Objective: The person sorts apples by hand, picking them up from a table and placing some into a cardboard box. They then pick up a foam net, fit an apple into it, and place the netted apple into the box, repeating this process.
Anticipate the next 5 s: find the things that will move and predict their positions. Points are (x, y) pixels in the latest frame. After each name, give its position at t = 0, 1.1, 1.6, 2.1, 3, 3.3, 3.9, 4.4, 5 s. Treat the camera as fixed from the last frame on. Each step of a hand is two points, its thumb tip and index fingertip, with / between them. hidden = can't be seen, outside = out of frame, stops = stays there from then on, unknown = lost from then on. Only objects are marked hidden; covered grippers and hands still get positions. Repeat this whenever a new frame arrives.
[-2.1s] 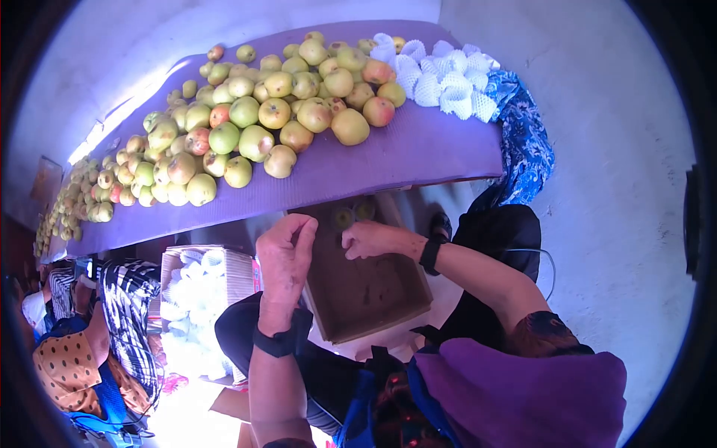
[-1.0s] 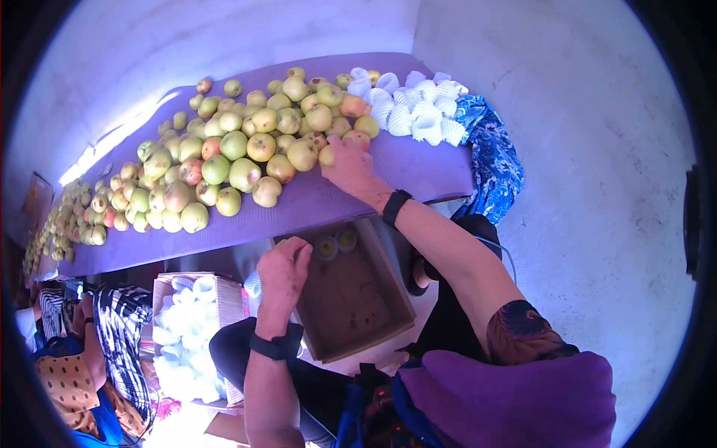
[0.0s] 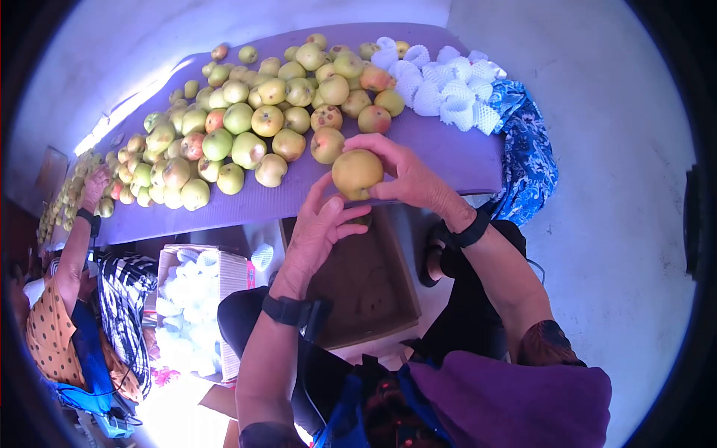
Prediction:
large yellow apple: (357, 174) (351, 206) (365, 226) (337, 204) (304, 210) (307, 212) (304, 231) (294, 225) (284, 222)
white foam net: (457, 108) (457, 108) (458, 100) (389, 147) (329, 172) (305, 183) (295, 194) (295, 196) (286, 200)
left hand: (339, 197)/(337, 175) (344, 217)/(338, 189) (351, 228)/(352, 210) (323, 210)/(331, 190) (278, 215)/(310, 192) (295, 219)/(296, 191) (310, 246)/(289, 203) (296, 233)/(290, 209) (280, 224)/(277, 202)
right hand: (371, 187)/(351, 143) (394, 145)/(401, 122) (448, 126)/(445, 113) (400, 159)/(403, 159) (326, 193)/(322, 180) (320, 194)/(312, 184) (311, 194)/(305, 185) (321, 202)/(308, 188) (318, 218)/(317, 204)

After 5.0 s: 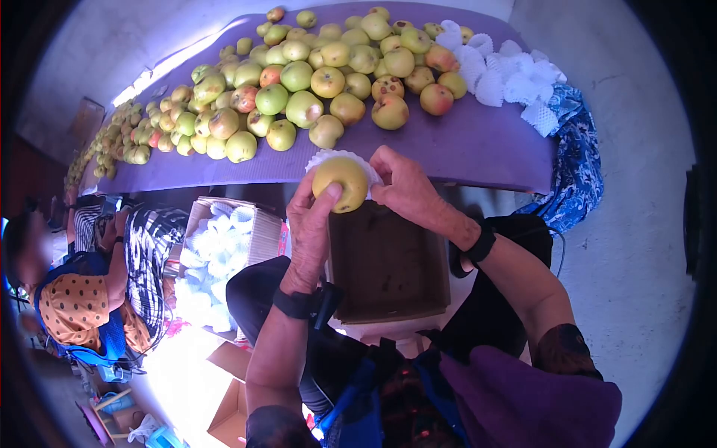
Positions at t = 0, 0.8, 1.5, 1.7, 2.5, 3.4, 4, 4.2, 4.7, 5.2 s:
large yellow apple: (341, 184) (371, 189) (372, 186) (370, 187) (363, 207) (342, 195) (348, 199) (354, 200) (354, 197) (361, 193)
white foam net: (342, 162) (357, 164) (357, 169) (356, 170) (361, 205) (352, 196) (369, 199) (373, 200) (361, 196) (366, 193)
left hand: (336, 186)/(334, 163) (354, 181)/(354, 169) (352, 210)/(352, 171) (355, 212)/(348, 166) (370, 212)/(353, 180) (316, 180)/(329, 165) (320, 179)/(344, 170) (330, 181)/(345, 170) (339, 182)/(341, 166) (346, 179)/(349, 165)
right hand: (372, 186)/(373, 172) (377, 190)/(362, 175) (380, 185)/(368, 173) (378, 187)/(368, 173) (368, 223)/(357, 181) (378, 198)/(367, 179) (393, 182)/(384, 179) (396, 185)/(386, 181) (387, 190)/(377, 177) (382, 199)/(378, 169)

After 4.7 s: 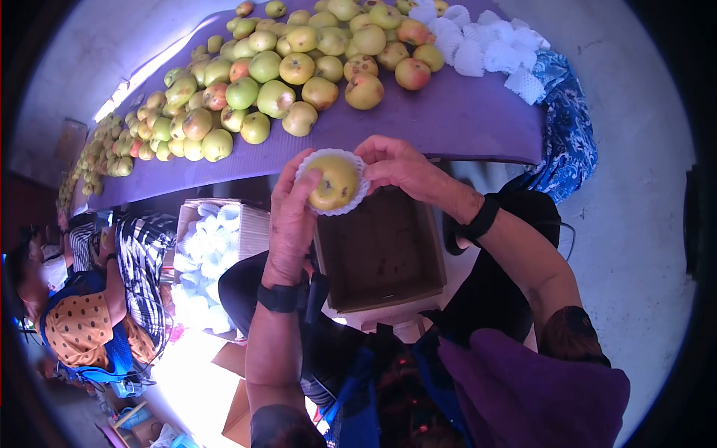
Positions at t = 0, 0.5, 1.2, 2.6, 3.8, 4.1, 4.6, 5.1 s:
large yellow apple: (330, 183) (338, 178) (363, 172) (337, 180) (347, 183) (360, 246) (350, 205) hidden
white foam net: (333, 181) (338, 178) (364, 170) (335, 176) (346, 183) (359, 247) (350, 205) hidden
left hand: (312, 170)/(314, 152) (320, 165)/(323, 151) (328, 165)/(332, 161) (338, 185)/(321, 151) (339, 176)/(328, 153) (267, 166)/(276, 159) (189, 217)/(212, 203) (195, 228)/(212, 223)
right hand: (365, 173)/(353, 160) (360, 182)/(353, 152) (368, 190)/(365, 131) (366, 172)/(358, 155) (353, 192)/(354, 156) (364, 251)/(365, 239) (352, 208)/(351, 205) (345, 194)/(343, 193)

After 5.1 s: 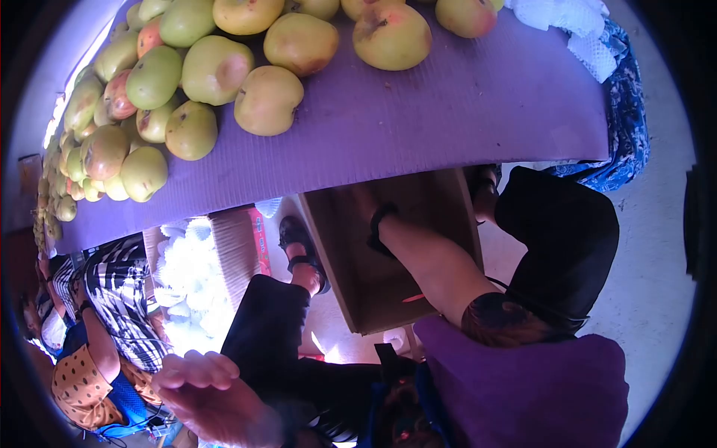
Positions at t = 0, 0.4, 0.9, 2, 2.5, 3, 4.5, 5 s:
red-blushed yellow apple: (466, 13) (466, 13) (466, 13) (466, 13) (461, 12) (510, 71) (515, 274) (510, 275)
white foam net: (592, 55) (592, 55) (592, 55) (592, 55) (592, 55) (592, 55) (612, 119) (531, 174)
left hand: (164, 396)/(180, 376) (193, 415)/(193, 368) (214, 415)/(205, 368) (438, 237)/(443, 226) (441, 233)/(440, 220) (471, 244)/(465, 207) (521, 325)/(522, 240) (521, 346)/(514, 234)
right hand: (343, 174)/(339, 169) (346, 168)/(345, 162) (337, 167)/(335, 164) (488, 224)/(471, 200) (475, 42)/outside (524, 109)/(527, 45) (628, 138)/(625, 134) (536, 219)/(558, 207)

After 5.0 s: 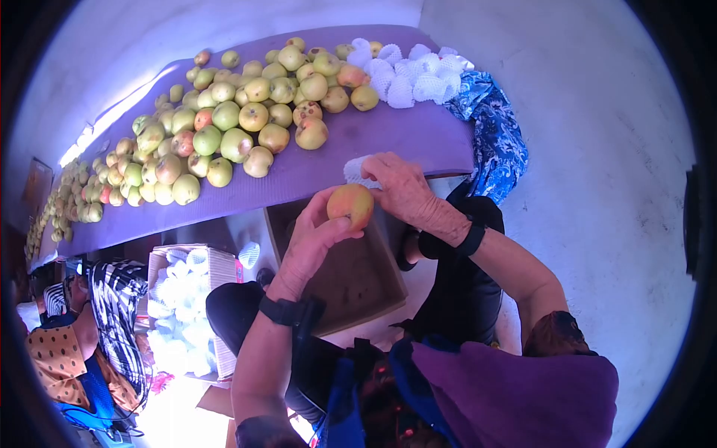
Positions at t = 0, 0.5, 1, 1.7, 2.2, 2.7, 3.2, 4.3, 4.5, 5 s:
red-blushed yellow apple: (350, 206) (339, 211) (339, 230) (338, 236) (342, 242) (342, 248) (342, 255) (346, 238) (344, 240) (342, 251)
white foam net: (361, 171) (346, 190) (335, 209) (339, 231) (341, 241) (341, 248) (342, 255) (345, 240) (343, 241) (339, 252)
left hand: (347, 218)/(347, 190) (343, 230)/(328, 192) (342, 252)/(335, 210) (341, 248)/(340, 219) (317, 235)/(324, 224) (319, 234)/(318, 219) (324, 229)/(322, 228) (347, 243)/(339, 214) (342, 240)/(337, 216) (343, 255)/(332, 227)
right hand: (371, 191)/(369, 176) (361, 187)/(358, 182) (351, 200)/(344, 196) (348, 254)/(343, 212) (349, 251)/(346, 219) (348, 254)/(344, 218) (345, 264)/(339, 223) (352, 244)/(347, 211) (347, 245)/(345, 216) (343, 263)/(339, 232)

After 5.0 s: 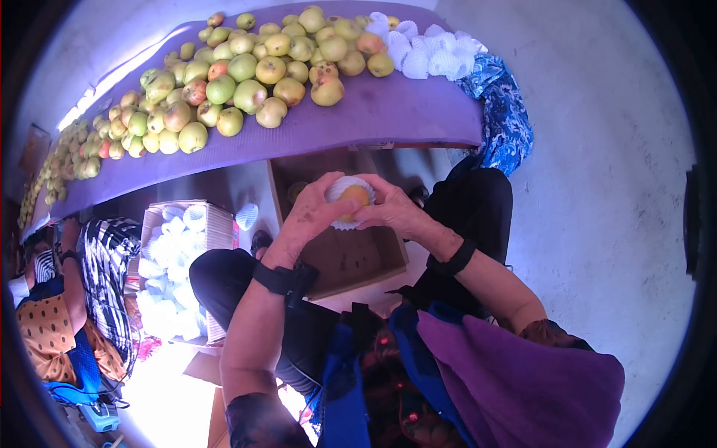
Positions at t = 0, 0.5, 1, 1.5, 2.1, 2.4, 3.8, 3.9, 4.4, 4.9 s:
red-blushed yellow apple: (354, 200) (332, 222) (349, 213) (348, 206) hidden hidden hidden (362, 190) stops
white foam net: (351, 202) (332, 223) (349, 213) (348, 206) hidden hidden hidden (362, 191) stops
left hand: (355, 205)/(343, 180) (293, 188)/(277, 166) (367, 271)/(372, 238) (334, 243)/(335, 210) (340, 229)/(337, 204) (333, 237)/(332, 209) (330, 192)/(327, 173) (332, 194)/(329, 175) (333, 197)/(329, 181) (335, 199)/(332, 184)
right hand: (354, 213)/(350, 184) (332, 223)/(334, 214) (346, 210)/(346, 208) (345, 203)/(348, 200) (346, 199)/(350, 200) (347, 203)/(352, 205) (340, 194)/(337, 182) (350, 173)/(347, 164) (406, 84)/(412, 71) (410, 82)/(410, 68)

